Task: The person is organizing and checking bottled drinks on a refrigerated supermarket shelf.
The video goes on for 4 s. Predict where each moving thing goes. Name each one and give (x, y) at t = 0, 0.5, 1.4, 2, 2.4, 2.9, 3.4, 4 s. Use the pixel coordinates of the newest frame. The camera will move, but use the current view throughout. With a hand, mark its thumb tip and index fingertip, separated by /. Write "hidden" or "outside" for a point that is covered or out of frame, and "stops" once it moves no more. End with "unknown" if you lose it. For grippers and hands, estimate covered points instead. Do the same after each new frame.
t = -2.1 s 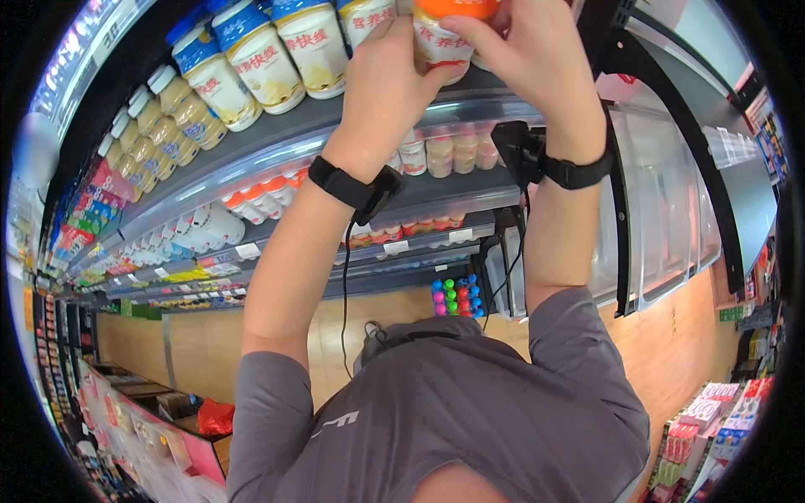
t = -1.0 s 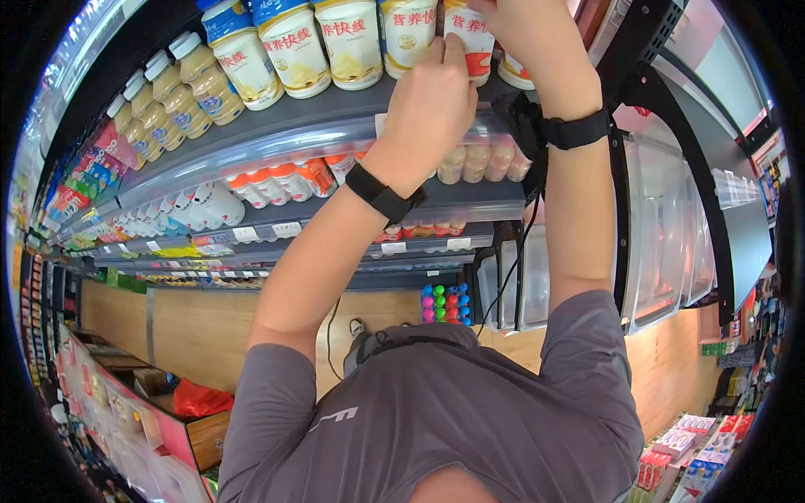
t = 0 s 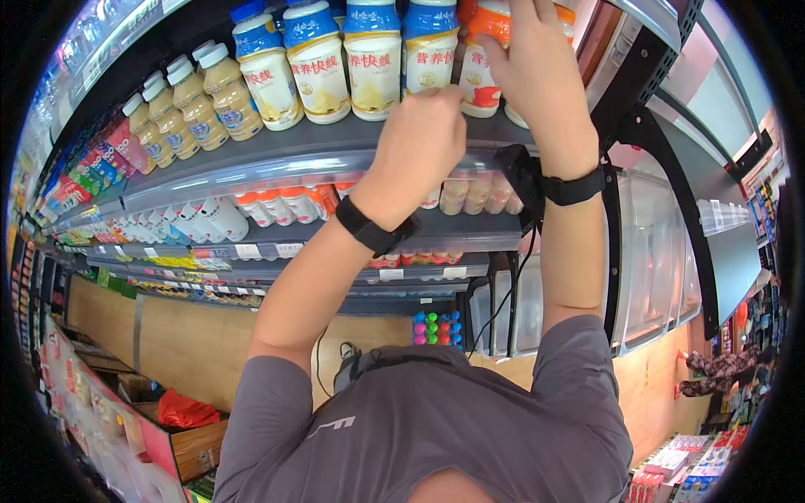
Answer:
blue-capped white drink bottle: (430, 50) (428, 56) (335, 243) (309, 324) (292, 345) (277, 378) (267, 400) (257, 406)
left hand: (453, 111)/(458, 98) (408, 96)/(409, 89) (371, 271)/(338, 223) (337, 358)/(313, 336) (315, 388)/(291, 358) (300, 423)/(277, 392) (289, 445)/(269, 415) (281, 449)/(261, 423)
right hand: (499, 34)/outside (413, 12)/outside (351, 288)/(332, 191) (288, 292)/(272, 300) (269, 309)/(255, 332) (251, 349)/(242, 367) (236, 376)/(231, 391) (226, 384)/(223, 402)

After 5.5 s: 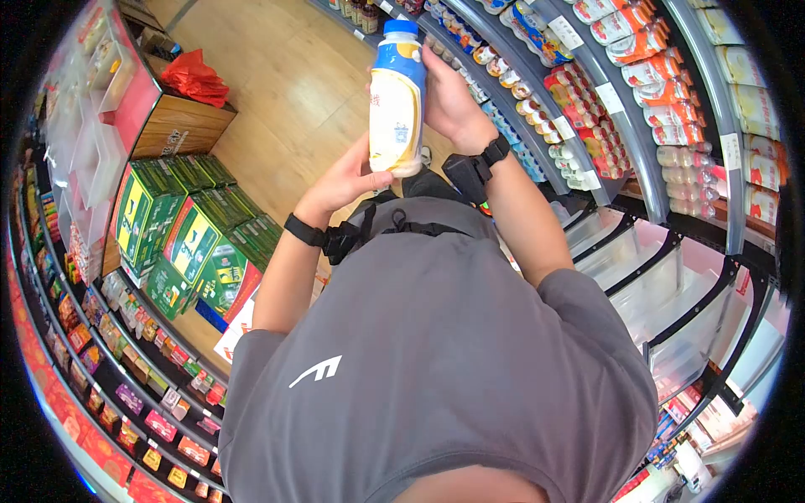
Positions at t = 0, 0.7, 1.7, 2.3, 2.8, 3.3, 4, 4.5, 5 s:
blue-capped white drink bottle: (398, 102) (394, 113) (390, 116) (399, 111) (410, 109) (411, 107) (393, 90) (400, 97) (408, 92)
left hand: (396, 178)/(399, 128) (400, 187)/(390, 126) (387, 193)/(390, 136) (405, 189)/(392, 127) (416, 183)/(404, 123) (414, 179)/(407, 121) (394, 157)/(382, 110) (387, 164)/(395, 125) (399, 161)/(404, 114)
right hand: (425, 41)/(384, 50) (421, 54)/(374, 64) (417, 51)/(366, 67) (426, 52)/(379, 65) (433, 53)/(390, 67) (436, 52)/(394, 63) (421, 39)/(392, 50) (428, 37)/(382, 46) (431, 39)/(395, 47)

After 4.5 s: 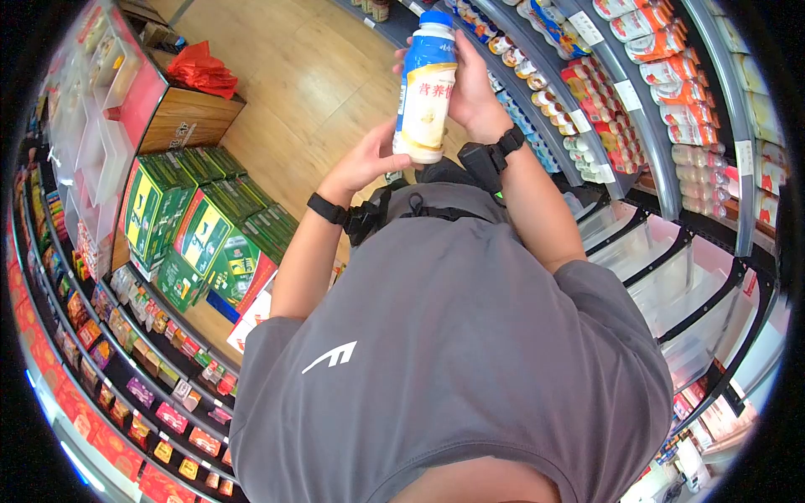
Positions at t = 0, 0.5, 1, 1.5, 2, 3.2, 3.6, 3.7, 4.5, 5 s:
blue-capped white drink bottle: (426, 91) (434, 86) (431, 93) (413, 102) (413, 122) (421, 126) (422, 115) (415, 114) (401, 127) (439, 112)
left hand: (414, 159)/(420, 118) (426, 156)/(429, 107) (428, 160)/(431, 114) (395, 151)/(419, 124) (395, 128)/(390, 82) (421, 144)/(434, 116) (398, 138)/(404, 104) (389, 133)/(384, 100) (407, 122)/(397, 88) (443, 128)/(437, 94)
right hand: (454, 30)/(407, 38) (457, 32)/(419, 39) (449, 37)/(416, 45) (426, 90)/(409, 56) (408, 118)/(401, 82) (430, 80)/(408, 98) (415, 82)/(408, 87) (407, 91)/(406, 76) (399, 148)/(386, 97) (435, 142)/(434, 81)

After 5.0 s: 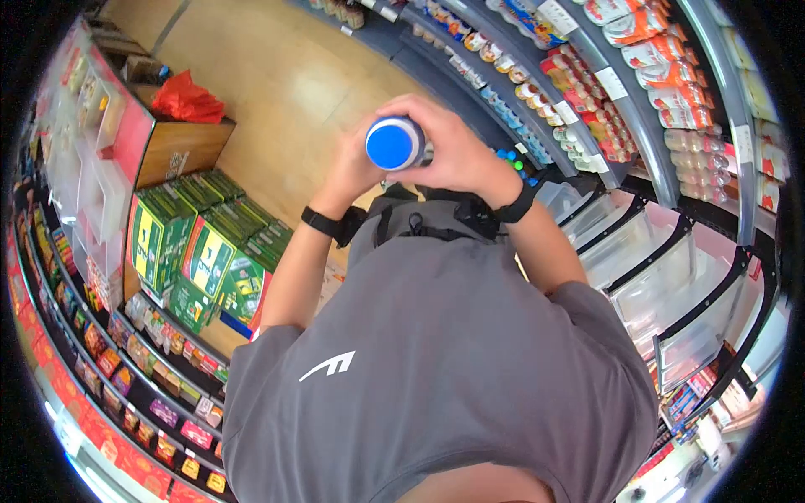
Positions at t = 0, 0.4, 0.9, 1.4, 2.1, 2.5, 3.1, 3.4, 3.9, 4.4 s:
blue-capped white drink bottle: (396, 142) (545, 114) (717, 144) hidden hidden hidden hidden hidden hidden hidden
left hand: (408, 152)/(397, 119) (507, 152)/(512, 115) (646, 142)/(650, 92) (724, 161)/(739, 132) (713, 137)/(727, 109) (714, 140)/(727, 109) unknown
right hand: (391, 178)/(380, 117) (513, 146)/(525, 90) (692, 154)/(725, 118) unknown

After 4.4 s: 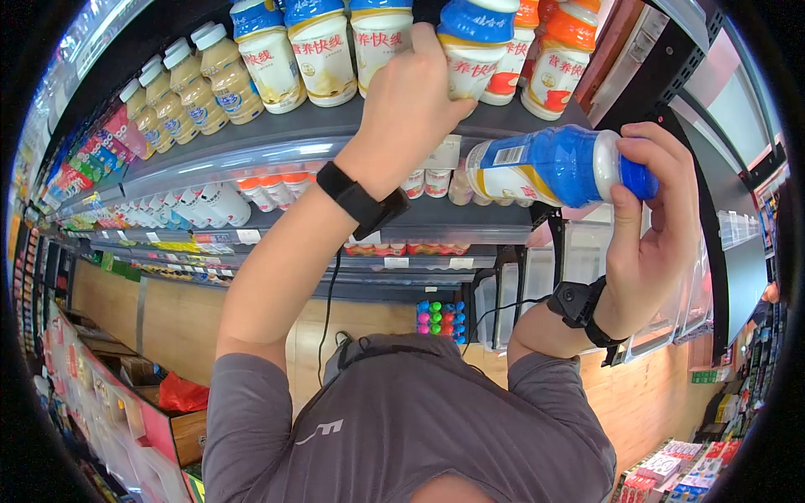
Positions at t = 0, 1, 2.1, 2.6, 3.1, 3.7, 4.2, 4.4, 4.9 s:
blue-capped white drink bottle: (472, 48) (435, 49) (436, 35) (438, 29) (440, 29) (441, 23) (441, 23) (439, 22) (413, 13)
blue-capped white drink bottle: (560, 167) (487, 148) (388, 227) (374, 230) (376, 238) (363, 241) (369, 238) (369, 235) (371, 223)
left hand: (472, 102)/(434, 52) (463, 203)/(443, 113) (387, 266)/(356, 208) (373, 269)/(346, 215) (380, 276)/(350, 219) (373, 281)/(344, 219) (379, 280)/(349, 218) (379, 279)/(348, 217) (383, 266)/(360, 214)
right hand: (615, 181)/(628, 147) (540, 142)/(519, 86) (440, 10)/outside outside outside outside outside outside (439, 0)/outside

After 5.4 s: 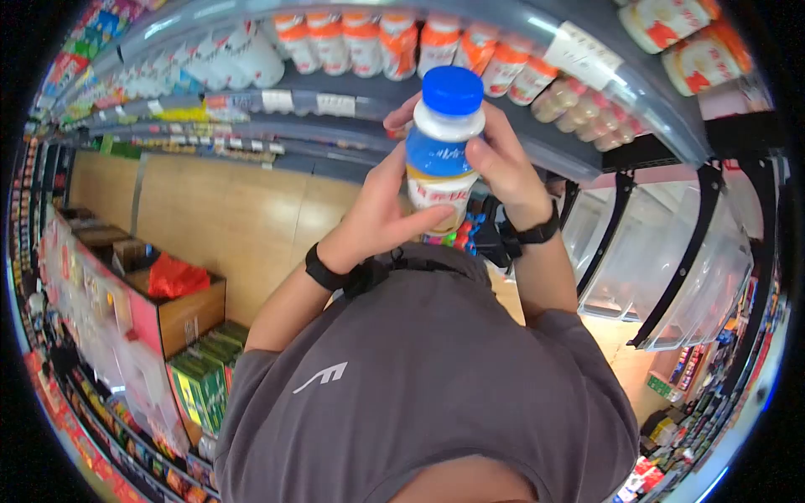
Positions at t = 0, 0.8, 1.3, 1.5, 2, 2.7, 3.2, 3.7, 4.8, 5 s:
blue-capped white drink bottle: (443, 155) (315, 213) (275, 251) (266, 269) (267, 299) (276, 307) (270, 314) (265, 311) (258, 305) (258, 302)
left hand: (450, 211)/(437, 143) (355, 272)/(321, 224) (312, 305)/(284, 260) (301, 322)/(275, 278) (298, 349)/(278, 311) unknown
right hand: (460, 143)/(418, 107) (315, 152)/(283, 178) (271, 193)/(244, 225) (261, 214)/(238, 244) (260, 250)/(241, 276) (261, 264)/(245, 289) (257, 268)/(242, 294) (253, 264)/(238, 291) (245, 260)/(232, 287) (244, 257)/(232, 283)

